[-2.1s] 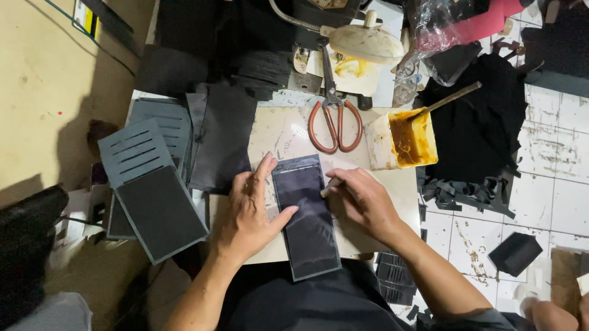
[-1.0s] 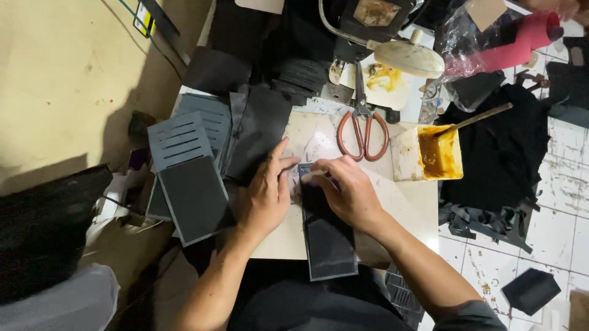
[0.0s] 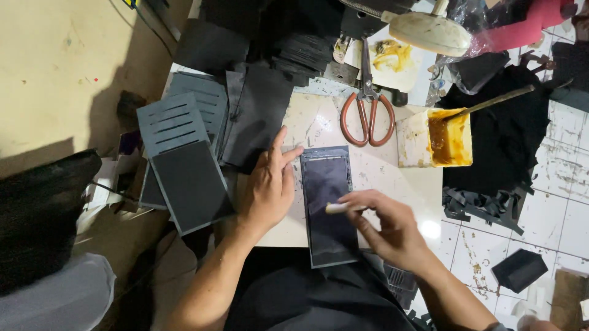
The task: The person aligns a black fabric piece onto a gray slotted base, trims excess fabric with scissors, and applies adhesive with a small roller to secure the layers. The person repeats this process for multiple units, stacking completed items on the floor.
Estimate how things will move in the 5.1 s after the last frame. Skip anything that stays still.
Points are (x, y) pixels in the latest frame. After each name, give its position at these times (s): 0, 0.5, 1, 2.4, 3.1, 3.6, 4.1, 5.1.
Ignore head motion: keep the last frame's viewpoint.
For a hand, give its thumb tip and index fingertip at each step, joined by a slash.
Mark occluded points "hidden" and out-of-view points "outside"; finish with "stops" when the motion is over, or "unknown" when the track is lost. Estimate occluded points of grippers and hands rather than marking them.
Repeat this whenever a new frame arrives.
gray wallet panel covered with pleated black fabric: (330, 207) (330, 207) (330, 216) (327, 211) (327, 219) (328, 220) (328, 221) (328, 225)
small white glue applicator stick: (341, 208) (373, 139) (334, 104) (337, 114) stops
left hand: (289, 168)/(289, 128) (301, 210)/(304, 177) (332, 248)/(340, 225) (331, 239)/(332, 232) (312, 180)/(303, 189) (313, 176)/(303, 186) (313, 177)/(302, 185) (300, 191)/(291, 160)
right hand: (345, 213)/(339, 209) (366, 175)/(368, 147) (326, 141)/(332, 112) (363, 220)/(349, 183) (345, 176)/(364, 138) (342, 172)/(375, 135) (344, 172)/(371, 134) (341, 159)/(373, 118)

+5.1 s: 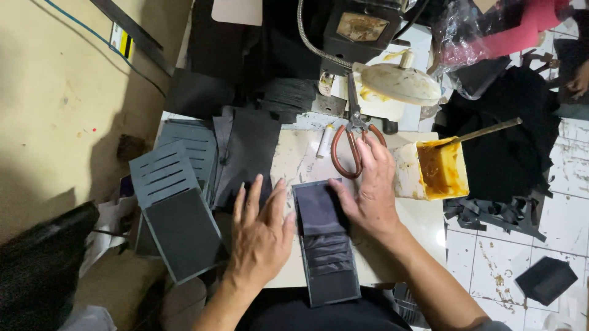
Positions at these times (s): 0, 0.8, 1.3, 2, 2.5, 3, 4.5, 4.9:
gray wallet panel covered with pleated black fabric: (327, 243) (325, 230) (319, 228) (319, 228) (302, 234) (309, 243) (298, 227) (306, 219)
left hand: (292, 215)/(281, 184) (291, 197)/(299, 170) outside/(376, 298) (287, 239)/(275, 208) (313, 226)/(285, 190) (314, 226)/(307, 203) (349, 302)/(350, 293) (352, 313)/(350, 307)
right hand: (331, 180)/(358, 140) (327, 182)/(344, 140) (325, 169)/(325, 130) (425, 197)/(377, 154) (357, 233)/(350, 205) (364, 237)/(355, 209) (311, 251)/(312, 213) (258, 242)/(254, 189)

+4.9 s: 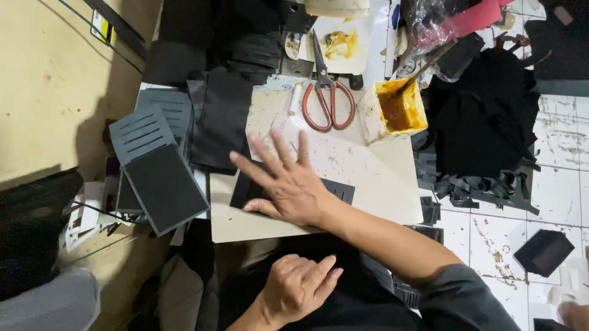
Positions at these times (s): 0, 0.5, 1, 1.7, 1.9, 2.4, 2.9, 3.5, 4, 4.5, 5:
gray wallet panel covered with pleated black fabric: (293, 191) (302, 202) (298, 213) (394, 193) (521, 192) (492, 239) (487, 225) hidden hidden hidden hidden
small white glue applicator stick: (295, 99) (295, 99) (295, 99) (295, 99) (295, 99) (295, 99) (295, 99) (295, 99) (323, 99) (359, 98) (466, 89)
gray slotted panel with black rectangle: (158, 169) (158, 169) (158, 169) (158, 169) (158, 169) (158, 169) (158, 169) (158, 169) (208, 166) (223, 160) (226, 162)
left hand: (336, 264)/(332, 255) (329, 238)/(323, 229) (330, 240)/(341, 186) (385, 212)/(372, 219) (455, 211)/(462, 184) (456, 224)/(462, 204) (459, 209)/(465, 193) (410, 193)/(416, 181) (216, 160)/(162, 158) (237, 160)/(190, 148) (232, 164)/(193, 161)
right hand: (245, 205)/(237, 156) (319, 198)/(303, 154) (411, 182)/(383, 156) (437, 236)/(434, 206) (539, 229)/(538, 208) (502, 254)/(489, 253) (475, 227)/(462, 223) (413, 165)/(416, 148) (344, 109)/(335, 96) (359, 109)/(352, 104) (478, 100)/(479, 83)

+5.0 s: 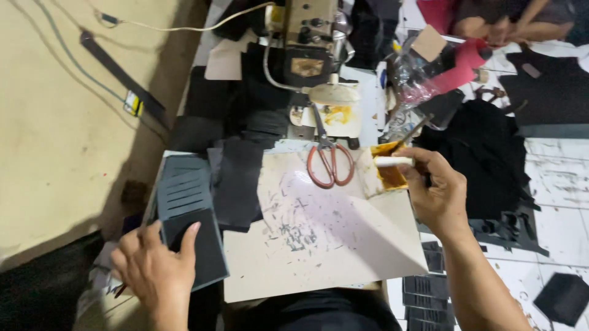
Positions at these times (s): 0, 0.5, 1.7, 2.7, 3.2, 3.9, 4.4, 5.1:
small white glue applicator stick: (393, 161) (396, 160) (420, 187) (307, 214) (312, 224) (306, 217) (314, 234) (305, 219)
gray slotted panel with black rectangle: (192, 226) (250, 238) (307, 233) (297, 234) stops
left hand: (196, 229)/(158, 229) (228, 259)/(224, 238) (296, 232)/(295, 210) (293, 225)/(290, 213) stops
right hand: (406, 169)/(404, 155) (400, 163)/(398, 147) (432, 179)/(428, 177) (312, 209)/(306, 203) (314, 220)/(305, 217) (315, 215)/(301, 213) (323, 231)/(309, 230) (312, 217)/(299, 216)

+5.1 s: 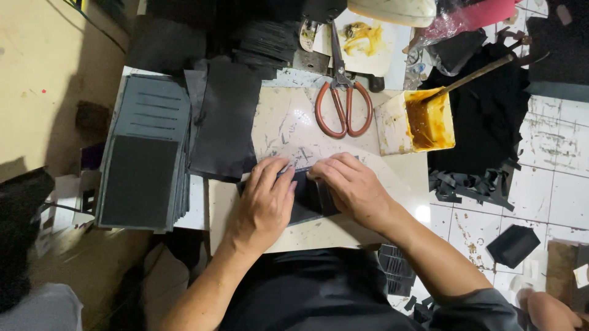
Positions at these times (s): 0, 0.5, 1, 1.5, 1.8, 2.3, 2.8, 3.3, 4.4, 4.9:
small white glue applicator stick: (313, 175) (321, 194) (323, 213) (319, 211) (325, 200) (328, 203) (331, 207) (325, 217) (376, 211) (440, 125)
left hand: (298, 181)/(295, 166) (298, 180)/(296, 167) (298, 179)/(296, 166) (297, 179)/(295, 165) (298, 177)/(294, 165) (297, 178)/(295, 166) (298, 179)/(295, 165) (302, 181)/(294, 165) (301, 180)/(293, 168) (292, 199)/(269, 159)
right hand: (323, 174)/(306, 170) (332, 190)/(318, 186) (334, 209)/(319, 204) (329, 211)/(313, 206) (334, 197)/(324, 193) (337, 200)/(330, 192) (339, 203)/(331, 196) (332, 214)/(320, 213) (384, 208)/(382, 202) (450, 127)/(450, 112)

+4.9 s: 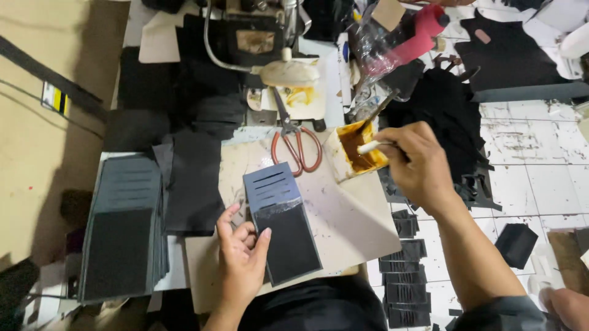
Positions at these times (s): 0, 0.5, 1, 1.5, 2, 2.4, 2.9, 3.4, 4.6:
small white glue applicator stick: (373, 146) (370, 150) (348, 209) (304, 197) (308, 221) (343, 227) (260, 215) (264, 248) (282, 153)
left hand: (268, 236)/(241, 205) (268, 235)/(244, 194) (249, 196)/(239, 166) (252, 194)/(240, 162) (252, 193)/(238, 161) (250, 193)/(234, 162) (252, 194)/(240, 162) (253, 192)/(241, 160) (252, 195)/(245, 166)
right hand: (382, 146)/(376, 134) (376, 148)/(369, 137) (361, 207)/(354, 199) (309, 191)/(303, 187) (315, 220)/(304, 216) (355, 229)/(354, 221) (267, 211)/(256, 206) (275, 251)/(262, 246) (302, 177)/(283, 163)

